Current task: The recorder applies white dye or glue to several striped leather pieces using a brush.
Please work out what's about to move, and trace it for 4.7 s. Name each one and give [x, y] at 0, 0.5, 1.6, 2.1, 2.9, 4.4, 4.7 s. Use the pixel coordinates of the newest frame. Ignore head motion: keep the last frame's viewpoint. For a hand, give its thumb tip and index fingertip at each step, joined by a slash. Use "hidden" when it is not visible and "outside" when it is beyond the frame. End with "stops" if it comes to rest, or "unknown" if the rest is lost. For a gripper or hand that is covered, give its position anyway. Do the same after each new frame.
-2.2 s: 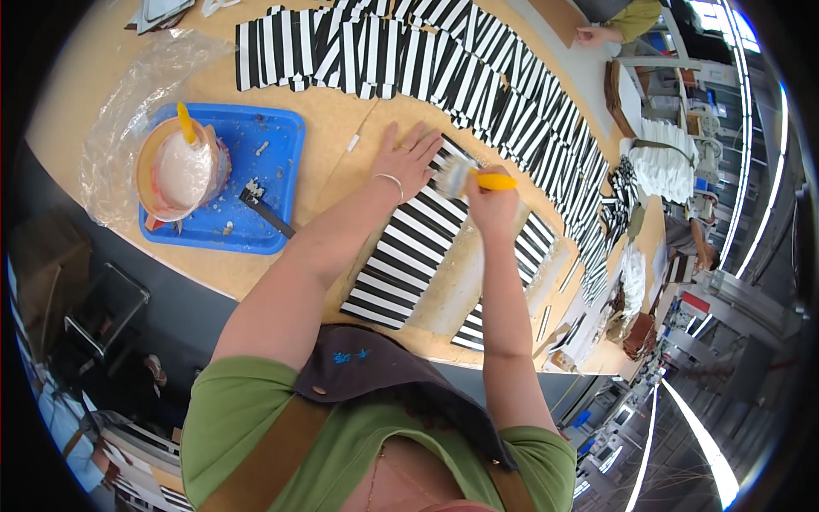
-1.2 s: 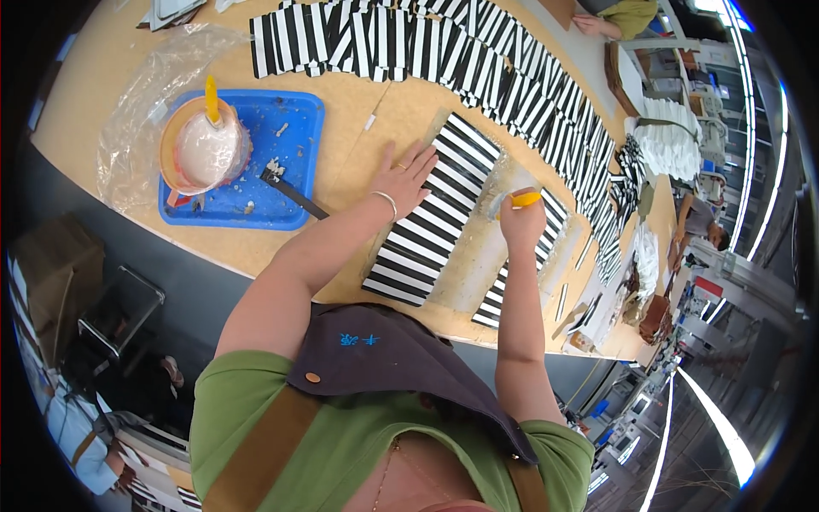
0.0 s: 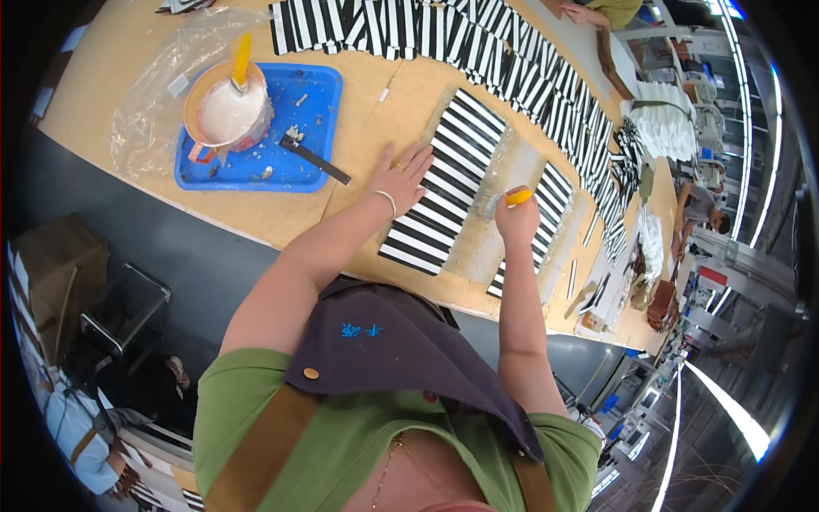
yellow-handled glue brush: [507, 200] [501, 211] [485, 250] [436, 255] [437, 287] [563, 272] [541, 228]
left hand: [423, 190]/[429, 158] [422, 202]/[427, 167] [401, 237]/[411, 204] [401, 235]/[412, 203] [393, 237]/[409, 210] [389, 208]/[404, 181] [404, 186]/[412, 175]
right hand: [497, 193]/[504, 193] [491, 207]/[499, 207] [476, 241]/[483, 241] [442, 253]/[448, 254] [447, 295]/[442, 287] [557, 267]/[560, 264] [536, 230]/[541, 224]

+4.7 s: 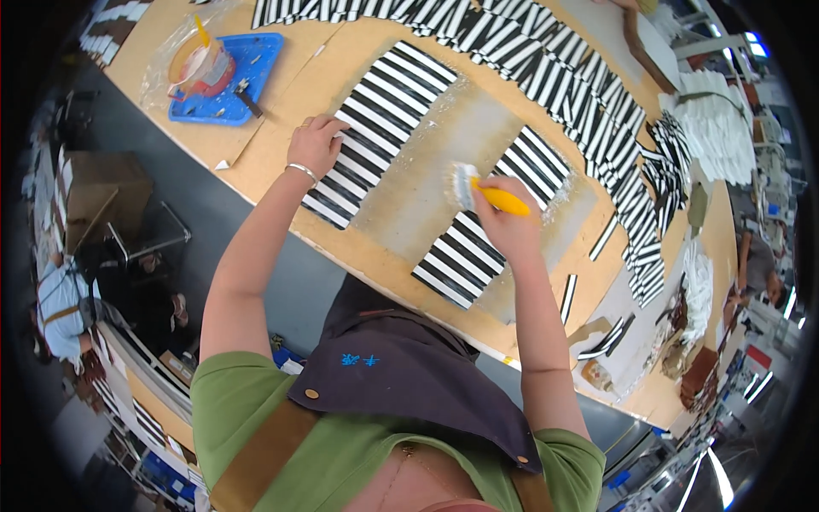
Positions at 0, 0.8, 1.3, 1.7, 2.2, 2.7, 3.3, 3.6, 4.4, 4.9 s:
yellow-handled glue brush: [485, 192] [430, 175] [590, 147] [537, 109] [545, 139] [517, 145] [572, 137] [628, 177] [626, 184] [559, 187]
left hand: [335, 138]/[344, 127] [345, 146]/[351, 134] [505, 194]/[521, 177] [555, 199]/[554, 178] [557, 200]/[556, 182] [566, 207]/[564, 189] [561, 192]/[559, 175] [557, 195]/[556, 175] [557, 200]/[563, 173] [527, 244]/[529, 211]
right hand: [478, 193]/[483, 185] [425, 177]/[427, 168] [587, 151]/[591, 144] [539, 120]/[540, 110] [536, 142]/[537, 133] [514, 155]/[515, 145] [568, 142]/[578, 132] [628, 182]/[641, 177] [624, 189]/[635, 183] [558, 190]/[565, 178]

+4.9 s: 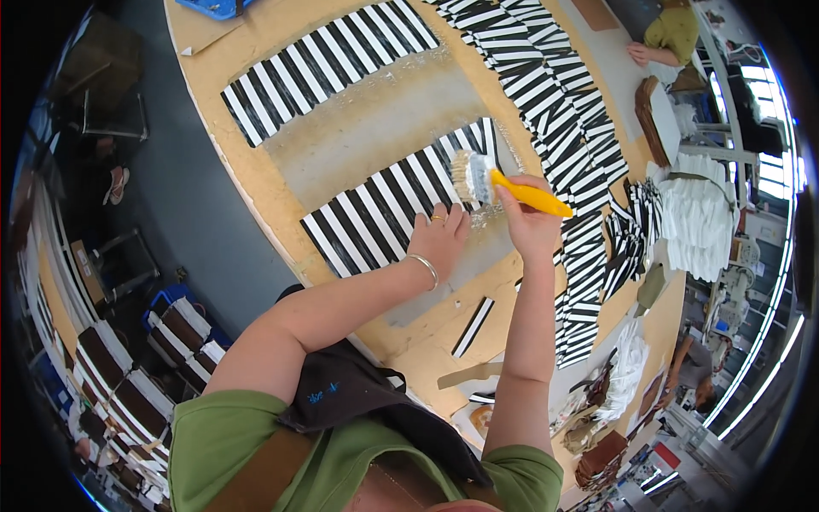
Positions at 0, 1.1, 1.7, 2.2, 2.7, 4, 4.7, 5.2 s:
yellow-handled glue brush: [507, 187] [397, 149] [387, 168] [387, 152] [571, 264] [331, 241] [352, 141] [459, 59]
left hand: [449, 247]/[465, 211] [479, 259]/[485, 238] [478, 241]/[477, 230] [463, 232]/[467, 219] [462, 233]/[468, 223] [412, 295]/[417, 271] [396, 282]/[407, 265] [411, 210]/[433, 189]
right hand: [505, 189]/[517, 179] [394, 161]/[404, 152] [381, 180]/[389, 170] [379, 163]/[389, 150] [574, 267]/[594, 269] [324, 246]/[331, 235] [337, 149]/[351, 135] [450, 60]/[466, 54]

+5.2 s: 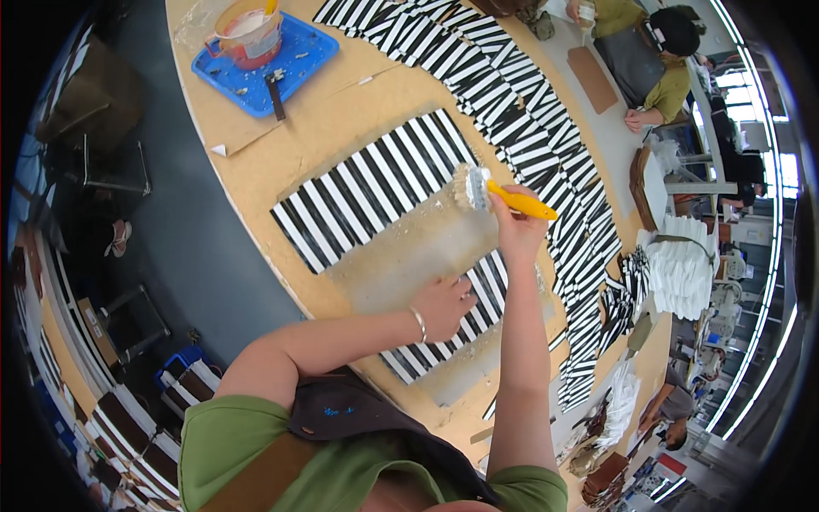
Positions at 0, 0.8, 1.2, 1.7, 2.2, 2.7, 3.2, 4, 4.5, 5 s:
yellow-handled glue brush: [499, 195] [450, 101] [434, 100] [414, 149] [387, 126] [424, 114] [574, 265] [548, 317] [529, 314] [482, 248]
left hand: [453, 319]/[469, 300] [466, 204]/[471, 183] [474, 215]/[479, 198] [472, 192]/[476, 175] [473, 197]/[475, 183] [449, 174]/[449, 164] [465, 185]/[468, 176] [468, 190]/[479, 169] [449, 198]/[460, 185] [401, 286]/[411, 259]
right hand: [491, 196]/[504, 189] [439, 110]/[448, 102] [423, 107]/[434, 97] [400, 144]/[410, 137] [372, 136]/[385, 124] [414, 120]/[432, 109] [586, 277]/[605, 286] [553, 318]/[570, 322] [534, 312]/[553, 317] [481, 247]/[504, 241]

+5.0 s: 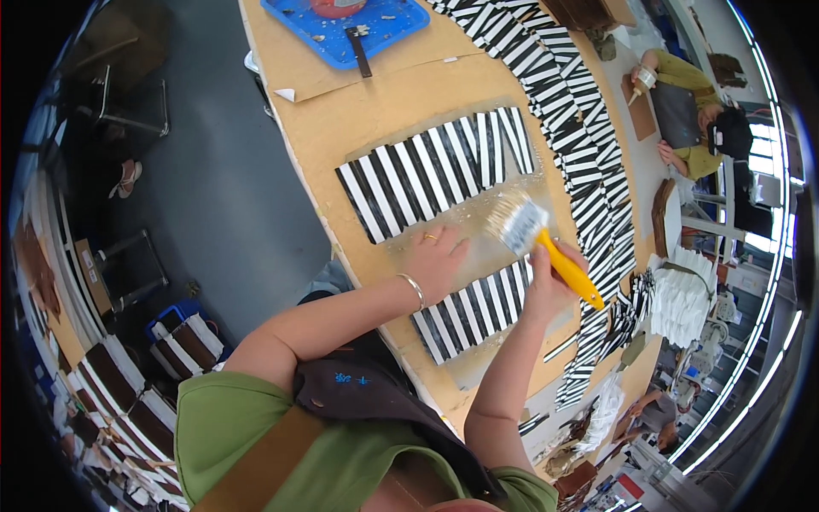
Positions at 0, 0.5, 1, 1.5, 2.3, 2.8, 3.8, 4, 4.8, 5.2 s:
yellow-handled glue brush: [546, 246] [427, 121] [411, 140] [369, 159] [341, 117] outside outside stops
black and white leather strip: [522, 140] [522, 140] [522, 140] [522, 140] [522, 140] [522, 140] [514, 148] [577, 152] hidden hidden
black and white leather strip: [512, 140] [512, 140] [512, 140] [512, 140] [512, 140] [512, 140] [512, 140] [512, 140] [511, 140] [574, 141]
left hand: [451, 268]/[465, 243] [431, 244]/[441, 210] [430, 240]/[437, 211] [443, 254]/[447, 236] [452, 242]/[455, 232] [448, 248]/[463, 236] [297, 132]/[299, 120] [293, 131]/[296, 120] stops
right hand: [541, 245]/[561, 243] [422, 132]/[431, 120] [397, 145]/[415, 135] [356, 165]/[369, 159] [338, 127]/[351, 116] outside [524, 179]/[528, 184] [590, 176]/[594, 179] [511, 181]/[514, 183] [572, 189]/[574, 192]

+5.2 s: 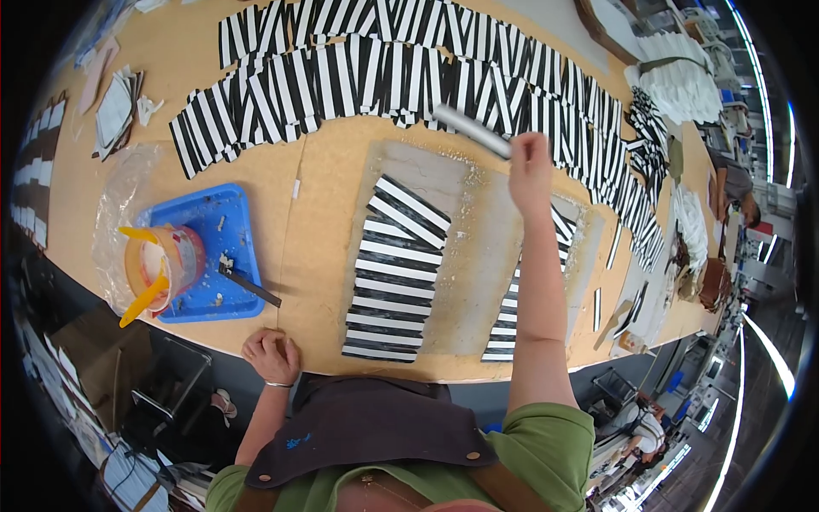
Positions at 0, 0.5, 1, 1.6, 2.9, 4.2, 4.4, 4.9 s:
black and white leather strip: [413, 202] [413, 202] [413, 198] [439, 90] hidden hidden hidden hidden
right hand: [514, 143]/[518, 141] [482, 179]/[484, 173] [445, 216]/[451, 212] [450, 111]/[452, 108] [421, 222]/[429, 218] [446, 236]/[452, 231] [449, 234]/[454, 229] [444, 244]/[449, 233]

